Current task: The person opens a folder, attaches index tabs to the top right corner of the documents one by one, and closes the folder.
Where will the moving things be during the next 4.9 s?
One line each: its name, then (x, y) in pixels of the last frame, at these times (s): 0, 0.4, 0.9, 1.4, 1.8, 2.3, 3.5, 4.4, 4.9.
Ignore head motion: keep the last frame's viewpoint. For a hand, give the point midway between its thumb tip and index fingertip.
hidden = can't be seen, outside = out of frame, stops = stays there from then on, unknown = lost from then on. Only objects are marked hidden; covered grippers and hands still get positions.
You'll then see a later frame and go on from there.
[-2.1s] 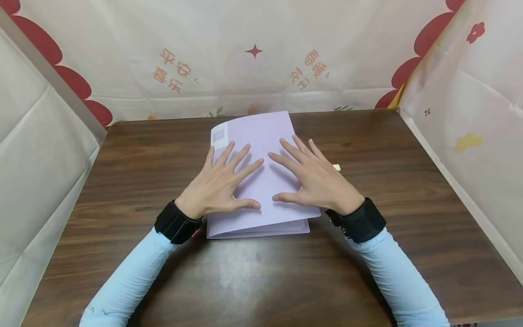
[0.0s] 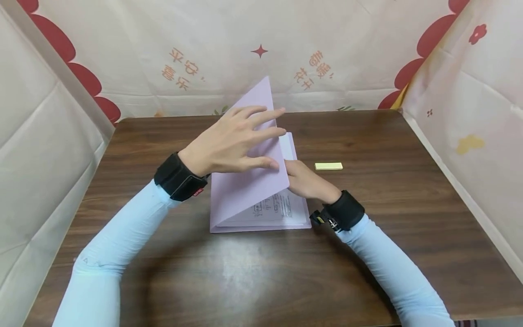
lavender folder: (252, 174) (239, 177) (207, 180) (211, 184) (210, 184) (209, 180) stops
left hand: (288, 150) (222, 134) (119, 172) (143, 200) (146, 195) (165, 183) (278, 174) (324, 179) (331, 181)
right hand: (276, 171) (276, 186) (277, 190) (278, 190) (278, 191) (277, 191) (328, 168) (339, 160) (343, 156)

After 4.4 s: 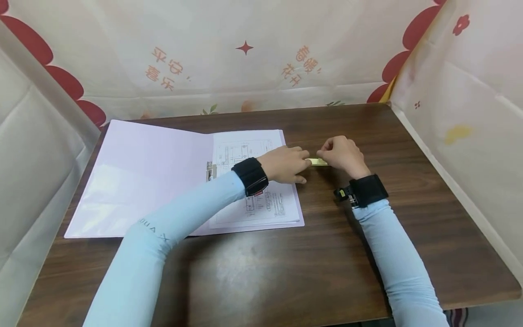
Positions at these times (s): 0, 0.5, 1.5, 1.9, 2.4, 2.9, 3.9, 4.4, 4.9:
yellow index tab: (321, 158) (324, 159) (325, 160) (330, 160) (331, 162) (343, 161) (324, 143) (282, 135) (272, 135)
left hand: (315, 175) (322, 176) (322, 176) (323, 177) (323, 177) (324, 177) (303, 160) (282, 157) (281, 158)
right hand: (330, 155) (333, 150) (334, 154) (339, 155) (339, 159) (350, 157) (332, 142) (288, 130) (278, 130)

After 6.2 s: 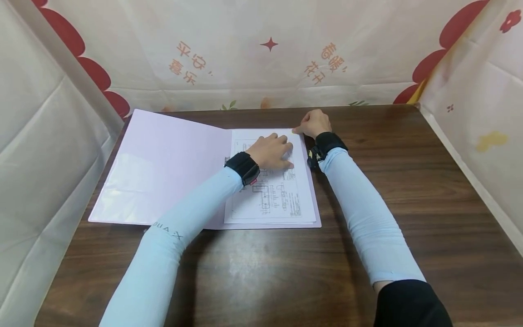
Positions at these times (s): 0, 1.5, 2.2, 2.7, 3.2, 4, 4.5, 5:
white sheet with technical drawing: (268, 175) (268, 175) (268, 175) (268, 173) (266, 170) (229, 164) (198, 167) (195, 168)
yellow index tab: (297, 132) (303, 130) (303, 130) (303, 130) (303, 130) (234, 122) (175, 116) (169, 120)
left hand: (301, 157) (282, 194) (276, 211) (272, 209) (267, 197) (226, 212) (203, 219) (206, 232)
right hand: (307, 128) (306, 194) (304, 201) (301, 190) (298, 185) (255, 173) (250, 172) (245, 175)

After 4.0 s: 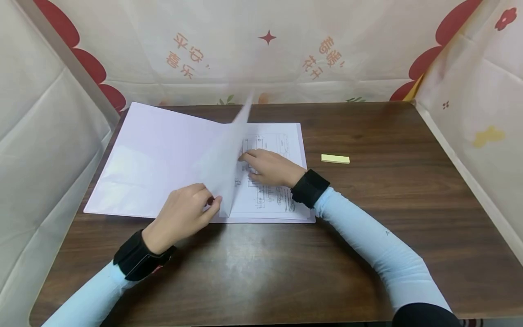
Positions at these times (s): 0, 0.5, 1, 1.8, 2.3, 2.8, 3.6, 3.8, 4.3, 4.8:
white sheet with technical drawing: (226, 158) (195, 161) (193, 161) (195, 166) stops
yellow index tab: (234, 115) (172, 107) (167, 110) (165, 117) stops
left hand: (223, 205) (200, 212) (203, 225) (243, 206) (241, 209) (243, 210) (242, 211) (242, 211) (242, 211) (242, 216)
right hand: (252, 167) (248, 167) (243, 169) (245, 169) (242, 171) (243, 164) (241, 156) (239, 157) (234, 143) (235, 138)

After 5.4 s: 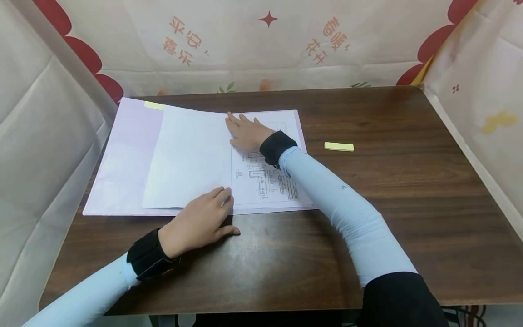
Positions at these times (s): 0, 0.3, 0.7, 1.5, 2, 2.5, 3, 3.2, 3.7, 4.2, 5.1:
yellow index tab: hidden hidden hidden hidden (335, 144) (346, 144) (349, 142) (350, 141) (346, 143) (354, 144) (356, 144)
left hand: (243, 217) (248, 206) (247, 206) (254, 200) (286, 191) (329, 168) (341, 166) (343, 165) (346, 162) stops
right hand: (236, 129) (272, 131) (339, 140) (340, 145) (343, 144) (355, 142) (360, 139) (361, 135) (359, 140) (367, 141) (368, 142)

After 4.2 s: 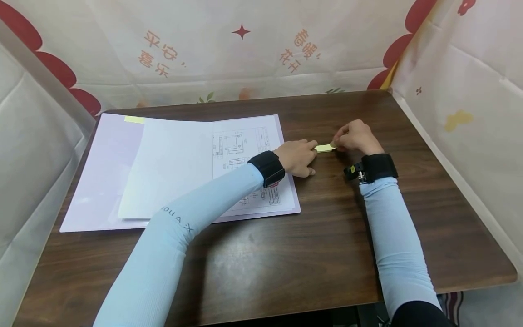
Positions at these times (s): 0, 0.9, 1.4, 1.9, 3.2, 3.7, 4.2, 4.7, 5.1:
yellow index tab: (330, 146) (332, 146) (339, 145) (341, 138) (272, 122) (269, 123) stops
left hand: (322, 165) (323, 164) (324, 165) (327, 164) (274, 149) stops
right hand: (341, 143) (342, 144) (349, 140) (350, 135) (277, 116) (276, 120) stops

